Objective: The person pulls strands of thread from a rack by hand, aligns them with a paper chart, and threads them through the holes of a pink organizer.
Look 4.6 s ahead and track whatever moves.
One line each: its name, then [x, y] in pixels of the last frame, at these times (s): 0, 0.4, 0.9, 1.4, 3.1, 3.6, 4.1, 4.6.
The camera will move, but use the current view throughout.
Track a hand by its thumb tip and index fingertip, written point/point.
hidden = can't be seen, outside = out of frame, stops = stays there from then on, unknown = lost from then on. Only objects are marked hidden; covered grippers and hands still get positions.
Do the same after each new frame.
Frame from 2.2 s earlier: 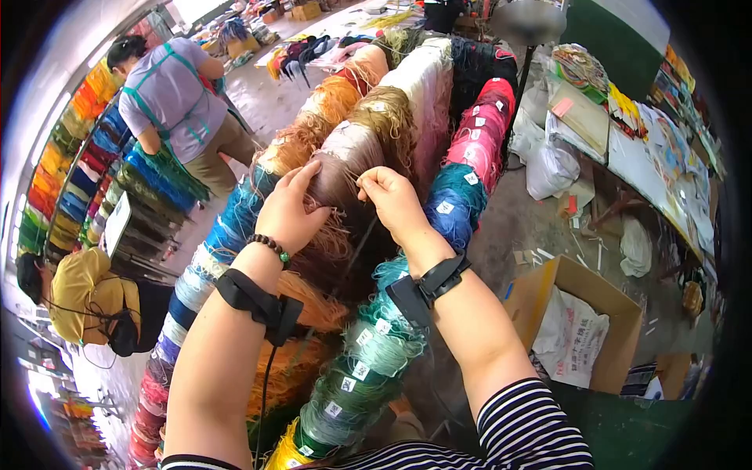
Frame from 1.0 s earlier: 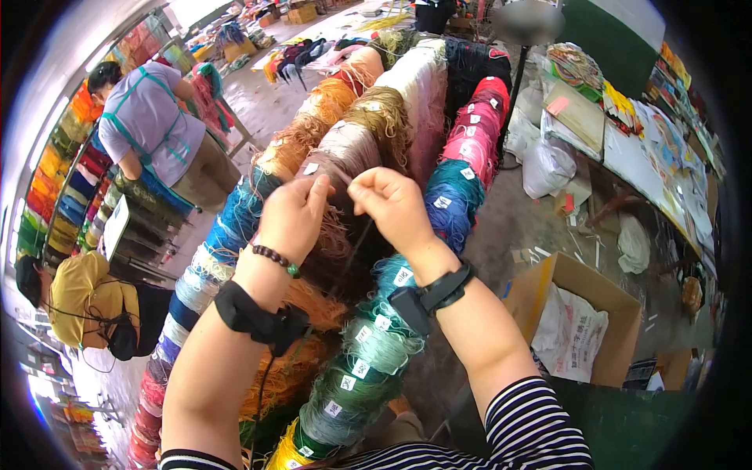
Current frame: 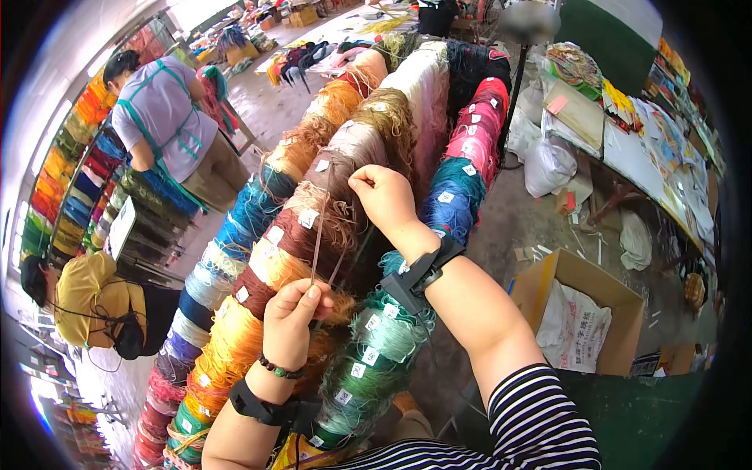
dark brown thread strands: [318, 241] [323, 240] [327, 236] [326, 229] [197, 454] outside outside outside
right hand: [354, 182]/[356, 181] [351, 185]/[355, 180] [356, 182]/[356, 183] [367, 177]/[365, 182] [324, 184]/[312, 173] outside unknown

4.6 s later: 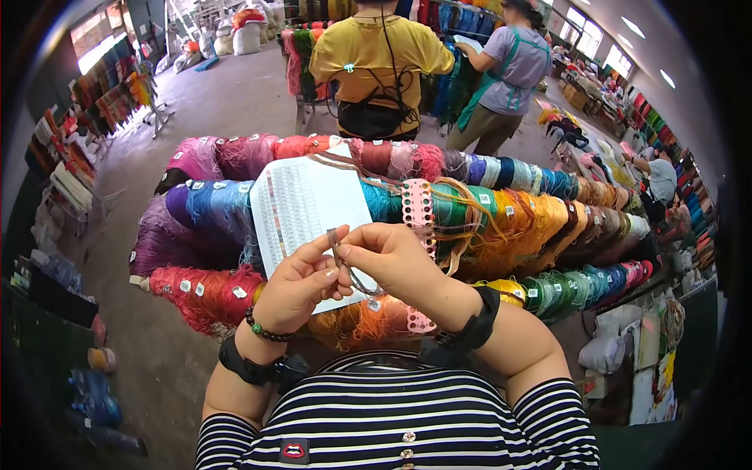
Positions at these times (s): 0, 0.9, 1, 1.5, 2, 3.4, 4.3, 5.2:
dark brown thread strands: [348, 270] [408, 226] [452, 213] [545, 213] [420, 259] [411, 201] [396, 195] [391, 187]
left hand: [337, 271]/[345, 230] [439, 288]/[454, 264] [439, 282]/[449, 283] [423, 280]/[428, 275] [430, 243]/[445, 253] [417, 196]/[413, 183] [396, 194]/[388, 184] [371, 178]/[376, 167]
right hand: [343, 251]/[338, 257] [435, 169]/[431, 188] [511, 112]/[508, 136] unknown

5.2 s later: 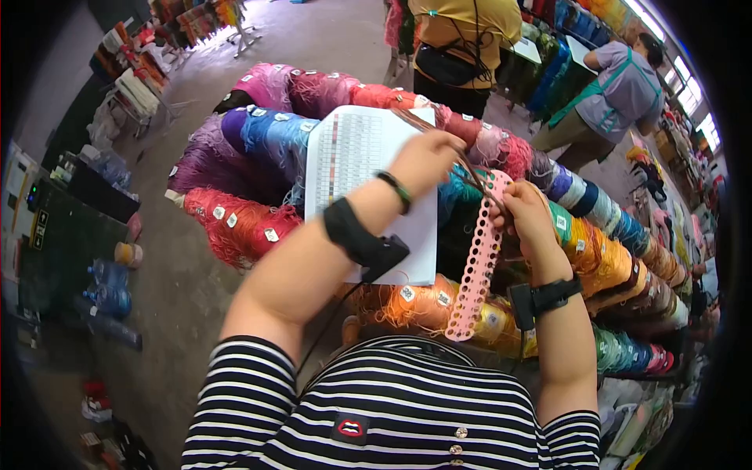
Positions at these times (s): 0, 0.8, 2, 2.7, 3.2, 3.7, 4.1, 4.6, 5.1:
dark brown thread strands: [470, 174] [359, 143] hidden hidden hidden hidden hidden hidden hidden
left hand: [451, 157]/[460, 146] [300, 237]/[292, 209] [592, 225]/[600, 203] [663, 301]/[669, 290] [659, 307]/[670, 299] [659, 306]/[670, 298] [659, 306]/[669, 297] [663, 302]/[663, 302] [663, 300]/[660, 300]
right hand: [507, 197]/[504, 193] [532, 235]/[526, 234] [648, 323]/[648, 321] [662, 312]/[661, 311] stops

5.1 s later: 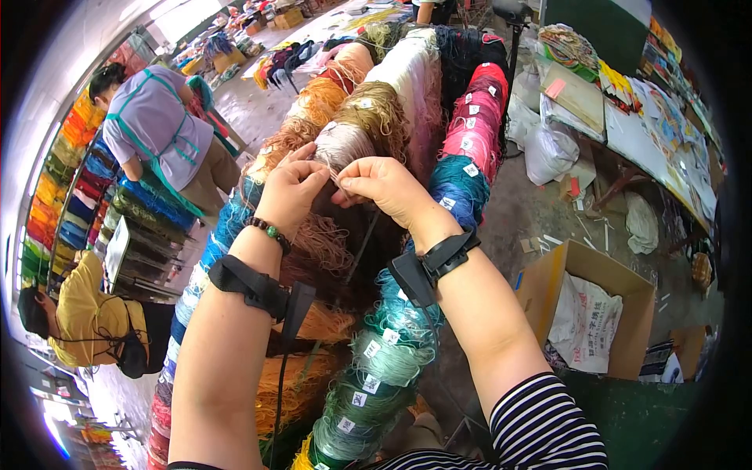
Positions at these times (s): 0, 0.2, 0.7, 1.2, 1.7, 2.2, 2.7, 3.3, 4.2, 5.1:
light taupe thread strands: [334, 175] [334, 175] [336, 172] [339, 171] [342, 164] [345, 159] [345, 156] [345, 158] [332, 181] [135, 356]
left hand: [324, 172]/[328, 176] [325, 172]/[329, 175] [318, 163]/[313, 161] [319, 162]/[315, 163] [319, 163]/[316, 165] [321, 165]/[317, 166] [324, 169]/[320, 168] [321, 166]/[316, 166] [324, 168]/[334, 171] unknown
right hand: [344, 181]/[339, 184] [344, 182]/[337, 184] [356, 167]/[358, 162] [361, 166]/[361, 164] [363, 166]/[362, 165] [368, 162]/[371, 163] [367, 161]/[364, 165] [368, 159]/[366, 161] [349, 190]/[351, 192] [319, 168]/[309, 155]

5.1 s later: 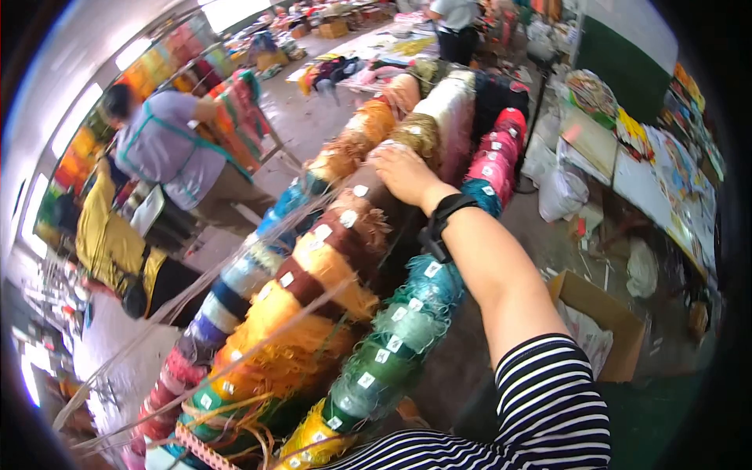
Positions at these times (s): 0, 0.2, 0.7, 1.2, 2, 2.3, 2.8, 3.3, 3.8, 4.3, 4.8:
pink thread organizer: [206, 455] [206, 455] [206, 455] [206, 455] [206, 455] [206, 455] outside stops
light taupe thread strands: [188, 294] hidden outside outside [183, 453] [281, 464] [204, 430] [202, 430] [206, 439] stops
right hand: [379, 172]/[372, 162] [350, 165]/[343, 147] unknown

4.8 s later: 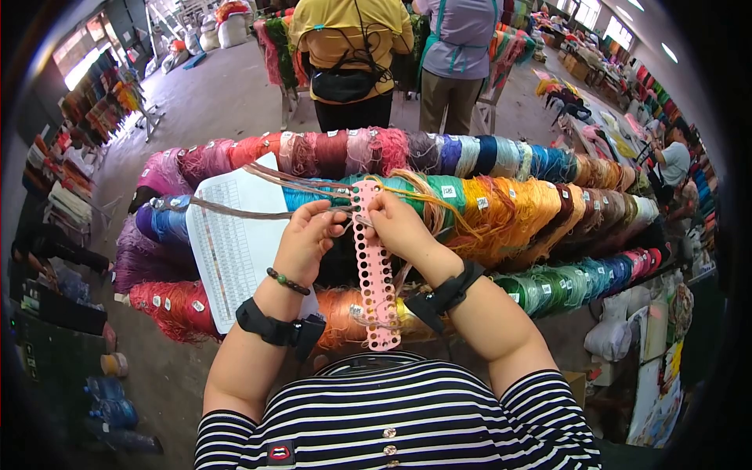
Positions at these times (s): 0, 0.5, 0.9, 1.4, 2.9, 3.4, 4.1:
pink thread organizer: [376, 266] [378, 269] [381, 266] [368, 262] [383, 250] [383, 250] hidden
light taupe thread strands: [354, 219] [365, 229] [328, 207] [247, 186] [277, 196] hidden hidden
left hand: [325, 216]/[327, 204] [365, 238]/[362, 196] [292, 199]/[298, 182] [143, 192]/[146, 181] [227, 273]/[206, 259] [473, 195]/[462, 161] [631, 217]/[635, 208]
right hand: [373, 214]/[372, 213] [384, 219]/[386, 219] [384, 227]/[383, 230] [382, 219]/[381, 226] [525, 278]/[526, 266] [621, 239]/[620, 237] [626, 222]/[626, 219]

